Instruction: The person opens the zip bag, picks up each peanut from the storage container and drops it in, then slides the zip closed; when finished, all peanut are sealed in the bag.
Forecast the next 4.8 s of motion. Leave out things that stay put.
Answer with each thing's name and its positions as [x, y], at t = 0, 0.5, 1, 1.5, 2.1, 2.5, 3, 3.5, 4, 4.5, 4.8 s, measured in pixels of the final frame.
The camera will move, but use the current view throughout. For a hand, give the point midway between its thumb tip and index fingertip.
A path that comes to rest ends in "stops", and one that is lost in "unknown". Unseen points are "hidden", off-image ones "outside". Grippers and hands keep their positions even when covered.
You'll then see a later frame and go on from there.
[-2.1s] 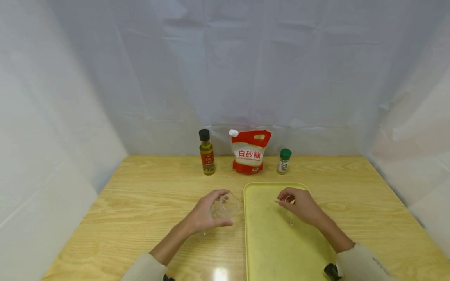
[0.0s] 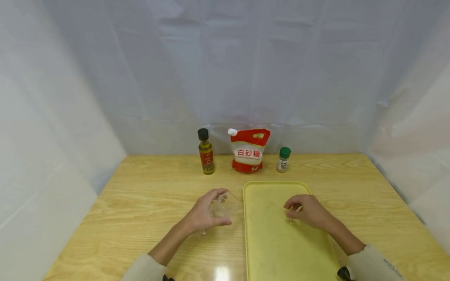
peanut in shell: [290, 221] [291, 222] [290, 219] [271, 207] [239, 202] hidden hidden hidden hidden hidden hidden
right hand: [277, 209] [281, 215] [279, 212] [263, 202] [236, 197] [232, 202] [259, 201] [285, 196] [298, 196] stops

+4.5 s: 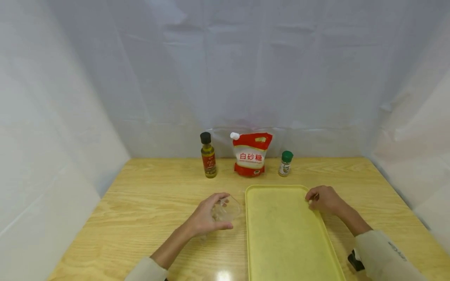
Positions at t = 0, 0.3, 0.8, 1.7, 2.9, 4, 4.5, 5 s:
clear zip bag: [223, 213] [224, 213] [223, 213] [224, 213] [221, 222] [226, 222] stops
peanut in shell: [310, 205] [309, 205] [293, 198] [234, 206] hidden hidden hidden hidden
left hand: [226, 206] [226, 207] [225, 206] [225, 206] [216, 199] [209, 201] [212, 202] [219, 203]
right hand: [300, 201] [300, 201] [285, 194] [230, 200] [229, 210] [232, 200] [228, 201] [223, 204]

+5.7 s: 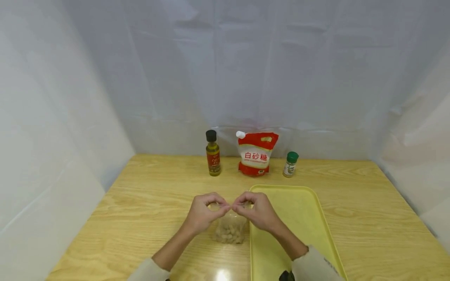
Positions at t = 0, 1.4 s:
left hand: [223, 205] [207, 204]
right hand: [227, 204] [238, 206]

